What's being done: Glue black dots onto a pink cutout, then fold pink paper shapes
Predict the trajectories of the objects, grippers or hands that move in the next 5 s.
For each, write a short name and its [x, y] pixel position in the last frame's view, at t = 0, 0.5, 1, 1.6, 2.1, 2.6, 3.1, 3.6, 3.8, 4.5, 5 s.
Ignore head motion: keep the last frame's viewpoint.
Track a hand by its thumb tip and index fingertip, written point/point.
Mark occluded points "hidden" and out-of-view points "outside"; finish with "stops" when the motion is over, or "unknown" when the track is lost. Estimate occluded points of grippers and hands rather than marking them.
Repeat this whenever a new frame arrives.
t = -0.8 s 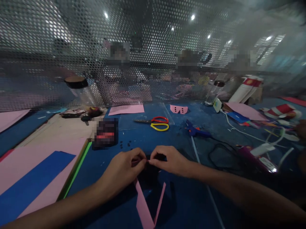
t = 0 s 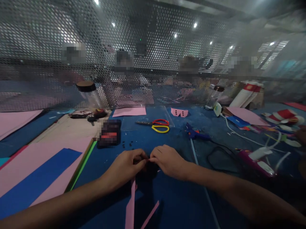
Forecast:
folded pink paper strip: [131, 207] [137, 202] [136, 202] [138, 200] [133, 198] [132, 193] [130, 193] [130, 192] [130, 191] [131, 176] [133, 170]
left hand: [147, 160]/[148, 163] [148, 156]/[148, 159] [148, 157]/[149, 161] [148, 156]/[149, 160] [148, 157]/[149, 161] [146, 154]/[148, 158] [147, 153]/[148, 156] [146, 151]/[148, 154] [146, 151]/[147, 154] [139, 140]/[140, 141] [139, 141]/[140, 134]
right hand: [151, 159]/[151, 161] [151, 157]/[151, 159] [151, 159]/[150, 159] [150, 157]/[150, 157] [151, 156]/[153, 159] [150, 157]/[150, 157] [151, 154]/[152, 158] [151, 155]/[152, 157] [151, 154]/[151, 156] [150, 182]/[147, 178] [151, 163]/[148, 164]

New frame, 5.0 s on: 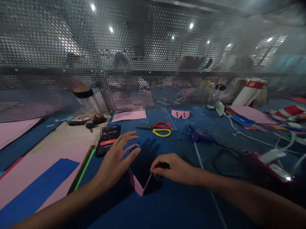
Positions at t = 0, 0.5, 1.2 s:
folded pink paper strip: [134, 181] [123, 151] [121, 150]
left hand: [139, 149]/[140, 140] [149, 173]/[148, 177] [148, 171]/[149, 174]
right hand: [153, 172]/[151, 173] [157, 167]/[151, 167] [153, 169]/[152, 168]

